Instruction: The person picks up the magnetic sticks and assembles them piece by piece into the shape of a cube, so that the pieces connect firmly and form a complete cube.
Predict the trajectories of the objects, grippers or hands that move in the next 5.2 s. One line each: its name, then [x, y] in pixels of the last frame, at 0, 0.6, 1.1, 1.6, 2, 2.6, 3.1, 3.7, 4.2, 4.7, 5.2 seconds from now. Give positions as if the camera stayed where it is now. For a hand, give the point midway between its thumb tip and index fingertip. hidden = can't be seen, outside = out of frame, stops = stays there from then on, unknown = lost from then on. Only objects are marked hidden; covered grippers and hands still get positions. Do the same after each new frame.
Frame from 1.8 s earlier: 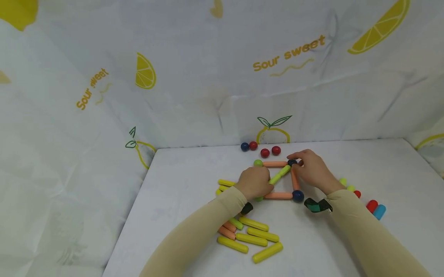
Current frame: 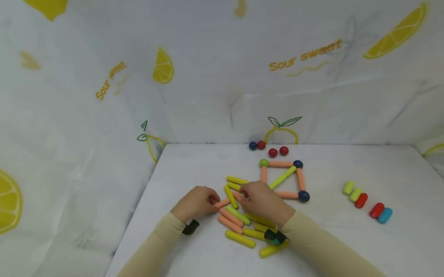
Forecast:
square frame of magnetic sticks and balls: [283, 180] [283, 180] [283, 180] [283, 180] [283, 179] [281, 179] [271, 180] stops
long lime green magnetic stick: [282, 178] [282, 178] [282, 178] [282, 178] [289, 174] [284, 176] [272, 178] stops
orange magnetic stick: [222, 204] [225, 192] [248, 166] [263, 153] [264, 153] [264, 153] [253, 154] stops
orange magnetic stick: [237, 196] [237, 196] [277, 170] [300, 155] [302, 155] [299, 155] [289, 156] stops
left hand: [224, 208] [230, 194] [254, 168] [270, 154] [271, 154] [270, 157] [260, 158] [251, 193] [255, 195] [252, 196] [248, 189]
right hand: [246, 201] [245, 202] [281, 171] [305, 156] [306, 156] [304, 159] [293, 160] [300, 170] [296, 184] stops

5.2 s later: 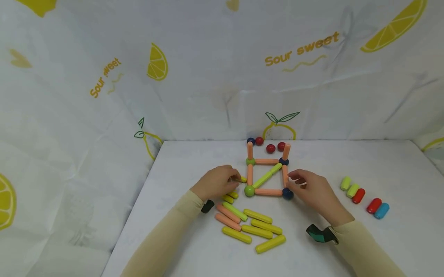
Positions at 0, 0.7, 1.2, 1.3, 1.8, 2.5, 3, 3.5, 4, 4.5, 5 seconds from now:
long lime green magnetic stick: [268, 175] [268, 175] [268, 175] [268, 175] [268, 175] [268, 175] [268, 175] [268, 175] [268, 176] [263, 175] [258, 175]
orange magnetic stick: [286, 152] [286, 152] [286, 152] [286, 152] [286, 152] [286, 152] [286, 152] [286, 152] [286, 152] [280, 151] [276, 151]
orange magnetic stick: [228, 213] [228, 213] [231, 219] [228, 219] [234, 203] [242, 179] [249, 178] [250, 180] [250, 181] [242, 180] [239, 180]
orange magnetic stick: [228, 222] [228, 222] [228, 222] [228, 225] [244, 210] [267, 188] [291, 182] [290, 183] [291, 183] [284, 182] [280, 182]
yellow magnetic stick: [241, 179] [217, 193] [214, 194] [214, 194] [214, 194] hidden hidden hidden hidden hidden hidden
left hand: [245, 185] [221, 195] [232, 221] [233, 221] [227, 221] [249, 184] [257, 183] [257, 187] [257, 190] [251, 190] [245, 190]
right hand: [291, 182] [256, 213] [245, 234] [238, 235] [230, 230] [270, 193] [294, 185] [293, 188] [294, 189] [288, 192] [284, 191]

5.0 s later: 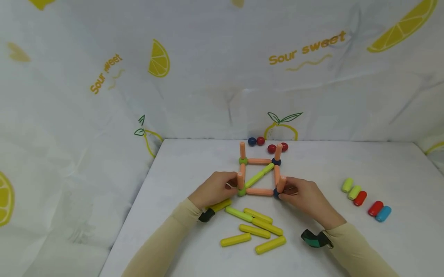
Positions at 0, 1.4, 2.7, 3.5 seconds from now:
yellow magnetic stick: hidden [216, 193] [245, 179] [257, 180]
red magnetic ball: [284, 147] [284, 147] [275, 176] [283, 180]
left hand: [245, 191] [220, 195] [252, 182] [263, 181]
right hand: [285, 192] [294, 145] [277, 179] [273, 182]

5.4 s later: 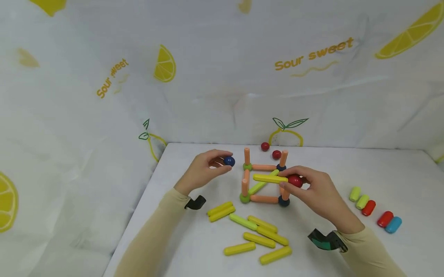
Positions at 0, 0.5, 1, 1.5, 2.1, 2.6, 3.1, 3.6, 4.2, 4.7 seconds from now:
yellow magnetic stick: [220, 209] [220, 209] [220, 209] [220, 209] [220, 209] [220, 209] [220, 209] [225, 207] [224, 206] [260, 216]
dark blue magnetic ball: [230, 162] [245, 173] stops
short lime green magnetic stick: [361, 202] [361, 202] [361, 202] [361, 202] [361, 202] [361, 202] [361, 202] [362, 203] [353, 209] [300, 215]
left hand: [236, 161] [253, 175] [252, 176] [251, 179] [247, 178] [223, 199] [226, 208] [226, 208] [227, 210] [264, 217]
right hand: [285, 181] [286, 180] [289, 179] [289, 181] [289, 180] [343, 186] [381, 205] [370, 201] [361, 210] [305, 217]

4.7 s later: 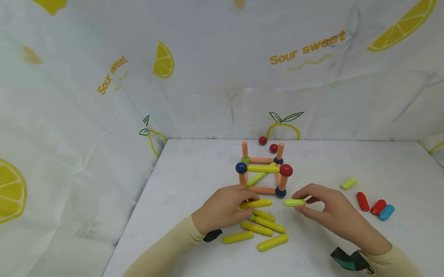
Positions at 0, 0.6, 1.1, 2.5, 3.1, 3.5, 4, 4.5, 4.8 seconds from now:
yellow magnetic stick: [256, 204] [261, 200] [267, 189] hidden hidden hidden [253, 184] stops
short lime green magnetic stick: [294, 202] [284, 200] [281, 189] [275, 181] [273, 178] stops
left hand: [261, 207] [266, 202] [266, 193] [274, 185] [272, 184] [269, 186] [242, 186] [249, 187] [248, 187]
right hand: [300, 206] [291, 203] [289, 193] [284, 175] [284, 174] [282, 174] [297, 153] [284, 159] [283, 160]

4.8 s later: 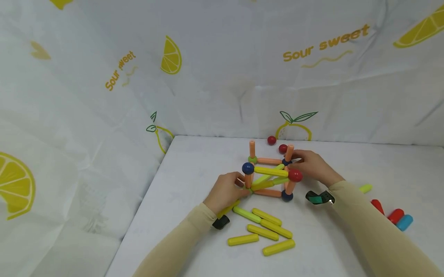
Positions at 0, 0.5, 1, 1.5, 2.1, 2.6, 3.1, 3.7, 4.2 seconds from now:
square frame of magnetic sticks and balls: [269, 177] [270, 176] [261, 179] stops
long lime green magnetic stick: [266, 177] [285, 179] [263, 184] [255, 183] stops
orange magnetic stick: [253, 148] [270, 144] [277, 151] stops
orange magnetic stick: [289, 153] [299, 165] [284, 185] [278, 187] stops
orange magnetic stick: [248, 181] [244, 163] [243, 157] [242, 152] hidden hidden hidden hidden hidden
orange magnetic stick: [291, 187] [272, 190] [242, 187] [238, 185] [238, 185] [238, 185] hidden hidden hidden
yellow magnetic stick: [271, 172] [260, 165] [241, 159] [237, 155] stops
yellow magnetic stick: [261, 185] [255, 175] hidden hidden hidden hidden hidden hidden hidden
yellow magnetic stick: [228, 209] [228, 209] [228, 209] [226, 209] [224, 206] [249, 210] [270, 178] [266, 176] [263, 174]
red magnetic ball: [296, 175] [275, 178] [241, 175] [237, 175] [237, 175] [237, 175] hidden hidden hidden
dark blue magnetic ball: [248, 168] [245, 151] [242, 143] stops
short lime green magnetic stick: [280, 181] [265, 177] hidden hidden hidden hidden hidden hidden hidden
red magnetic ball: [283, 148] [283, 148] [283, 148] [283, 148] [284, 147] [296, 162] [294, 175] [289, 174] [285, 174]
left hand: [254, 189] [248, 174] [242, 168] [232, 205] [230, 211] [258, 210] [276, 178] [272, 176] [268, 176]
right hand: [292, 162] [302, 176] [289, 197] [292, 182] [286, 149] [299, 162] [299, 176] [292, 175] [288, 175]

